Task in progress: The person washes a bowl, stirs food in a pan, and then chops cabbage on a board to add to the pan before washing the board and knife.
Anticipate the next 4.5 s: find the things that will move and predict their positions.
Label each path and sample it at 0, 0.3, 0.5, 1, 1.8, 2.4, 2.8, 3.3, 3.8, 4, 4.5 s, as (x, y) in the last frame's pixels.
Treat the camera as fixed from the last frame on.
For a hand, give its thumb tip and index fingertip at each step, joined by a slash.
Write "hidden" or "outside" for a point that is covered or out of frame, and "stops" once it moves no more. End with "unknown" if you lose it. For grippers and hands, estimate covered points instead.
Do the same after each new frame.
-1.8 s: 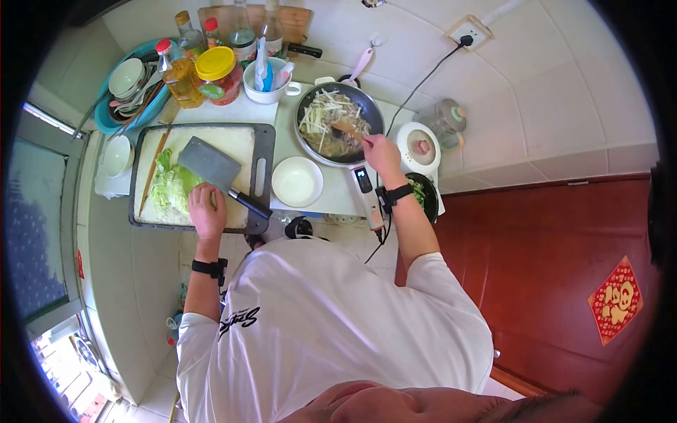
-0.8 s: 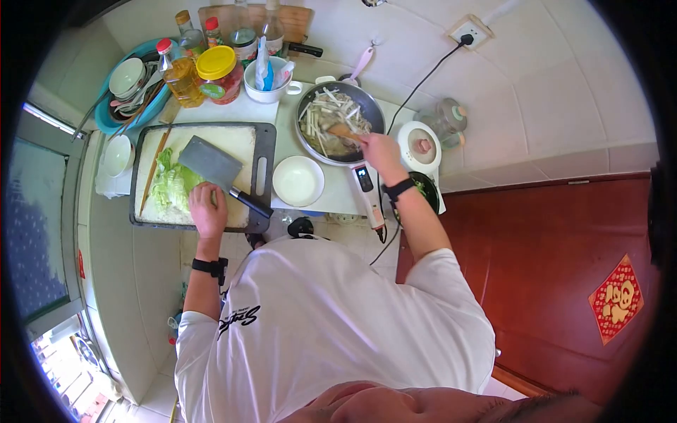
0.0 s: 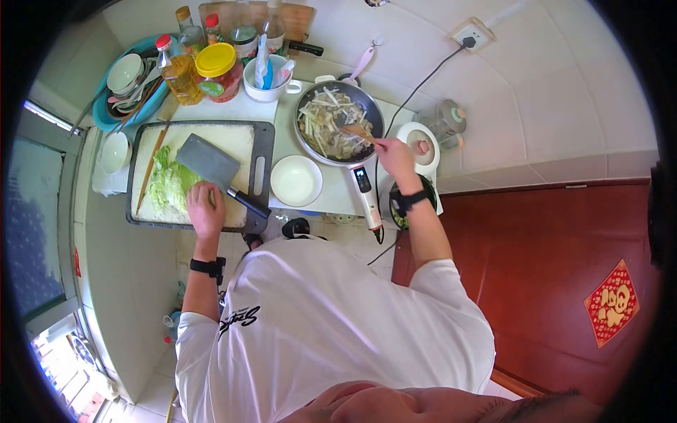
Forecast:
wooden spatula: (360, 132) (359, 135) (356, 112) (345, 144) (339, 104) (351, 123) (371, 129) (351, 106) (344, 136) (340, 112) (324, 129)
right hand: (376, 146)/(377, 143) (372, 146)/(374, 145) (365, 122)/(367, 120) (364, 155)/(364, 151) (350, 116)/(350, 114) (365, 133)/(365, 129) (387, 137)/(387, 134) (360, 121)/(361, 118) (359, 146)/(359, 143) (354, 126)/(355, 124) (342, 142)/(339, 137)

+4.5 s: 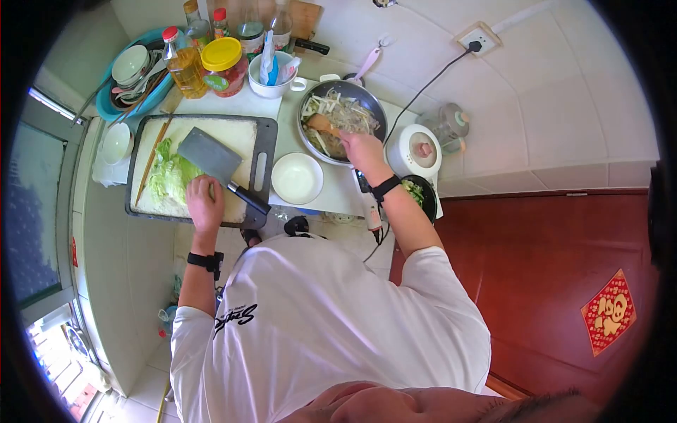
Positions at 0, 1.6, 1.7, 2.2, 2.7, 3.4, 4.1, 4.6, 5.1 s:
wooden spatula: (327, 127) (342, 120) (355, 129) (349, 105) (355, 154) (370, 155) (378, 147) (356, 124) (376, 118)
right hand: (345, 141)/(341, 136) (356, 131)/(356, 130) (371, 140)/(371, 137) (359, 115)/(360, 111) (372, 163)/(369, 160) (384, 153)/(383, 152) (393, 150)/(393, 149) (366, 131)/(367, 129) (384, 131)/(384, 132)

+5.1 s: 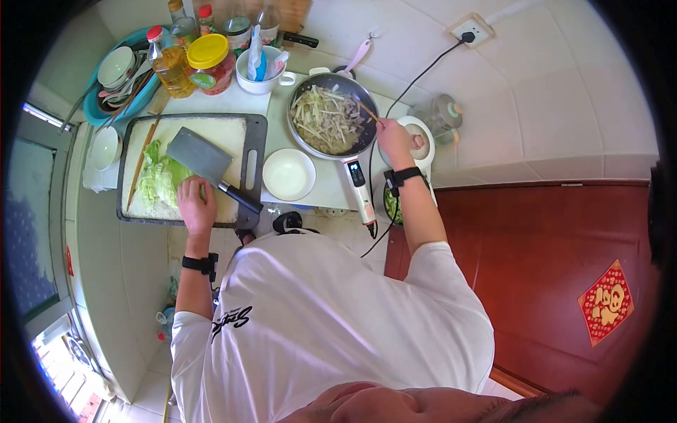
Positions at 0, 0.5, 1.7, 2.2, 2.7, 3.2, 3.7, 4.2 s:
wooden spatula: (368, 111) (364, 124) (323, 99) (330, 114) (323, 111) (353, 131) (334, 105) (350, 134)
right hand: (376, 124)/(376, 124) (379, 140)/(380, 143) (346, 112)/(341, 105) (355, 124)/(346, 116) (351, 123)/(340, 114) (373, 145)/(370, 141) (346, 123)/(346, 122) (364, 147)/(362, 145)

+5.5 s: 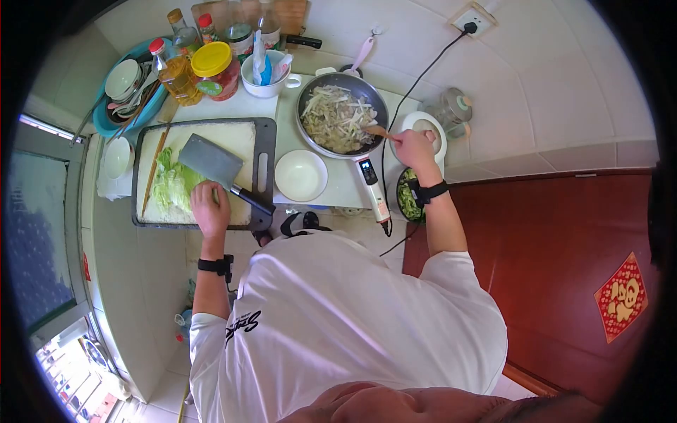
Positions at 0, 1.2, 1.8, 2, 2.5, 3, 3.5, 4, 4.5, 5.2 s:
wooden spatula: (381, 132) (369, 134) (347, 120) (353, 130) (363, 135) (372, 111) (370, 124) (374, 112) (343, 109) (374, 117)
right hand: (394, 141)/(391, 138) (387, 142)/(384, 139) (362, 131)/(360, 127) (372, 141)/(369, 135) (380, 148)/(378, 143) (392, 149)/(388, 131) (387, 157)/(383, 139) (376, 126)/(369, 111) (357, 133)/(349, 119) (377, 137)/(377, 127)

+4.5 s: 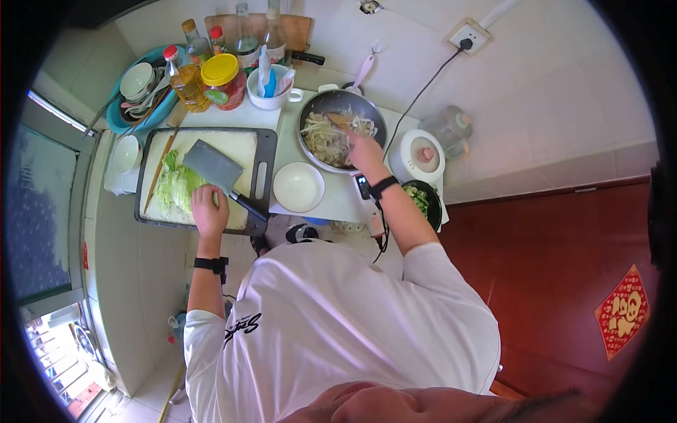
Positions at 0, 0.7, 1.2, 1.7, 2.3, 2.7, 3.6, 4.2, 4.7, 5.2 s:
wooden spatula: (342, 124) (371, 132) (369, 139) (333, 124) (337, 127) (329, 129) (369, 145) (367, 151) (337, 140) (330, 138)
right hand: (354, 148)/(347, 134) (374, 152)/(374, 143) (372, 157)/(372, 152) (355, 145)/(349, 135) (365, 137)/(354, 128) (368, 140)/(353, 133) (388, 129)/(388, 130) (384, 135)/(386, 135) (364, 134)/(363, 135) (355, 139)/(356, 142)

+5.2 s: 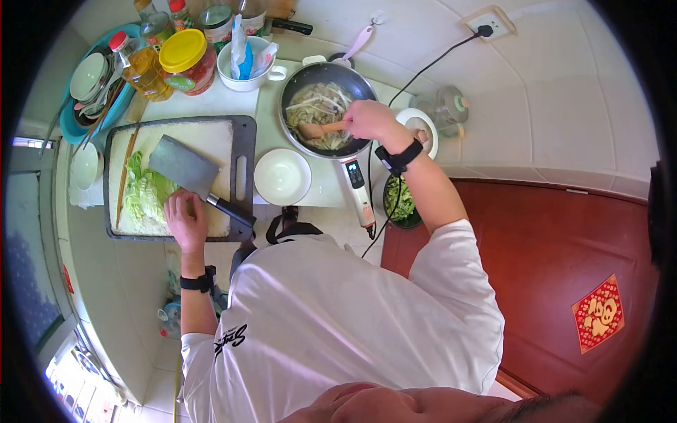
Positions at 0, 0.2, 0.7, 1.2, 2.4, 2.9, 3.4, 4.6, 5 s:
wooden spatula: (322, 129) (313, 125) (319, 127) (316, 117) (378, 127) (359, 126) stops
cleaver with black handle: (194, 174) (194, 174) (194, 174) (194, 174) (194, 174) (194, 174) (192, 175) (232, 161) (232, 159)
cabbage leaves: (148, 191) (148, 191) (148, 191) (148, 191) (148, 191) (148, 191) (146, 196) (172, 182) (166, 185)
left hand: (195, 197)/(191, 197) (195, 198)/(192, 198) (195, 197)/(193, 197) (195, 198)/(193, 198) (195, 199)/(193, 200) (196, 215)/(193, 212) (143, 235)/(125, 230) (178, 204)/(165, 169) (136, 185)/(131, 161)
right hand: (349, 127)/(349, 129) (343, 127)/(340, 129) (351, 130)/(349, 133) (344, 125)/(343, 128) (397, 143)/(394, 138) (377, 150)/(383, 134) (241, 231)/(229, 212) (248, 210)/(244, 208) (247, 208)/(243, 205)

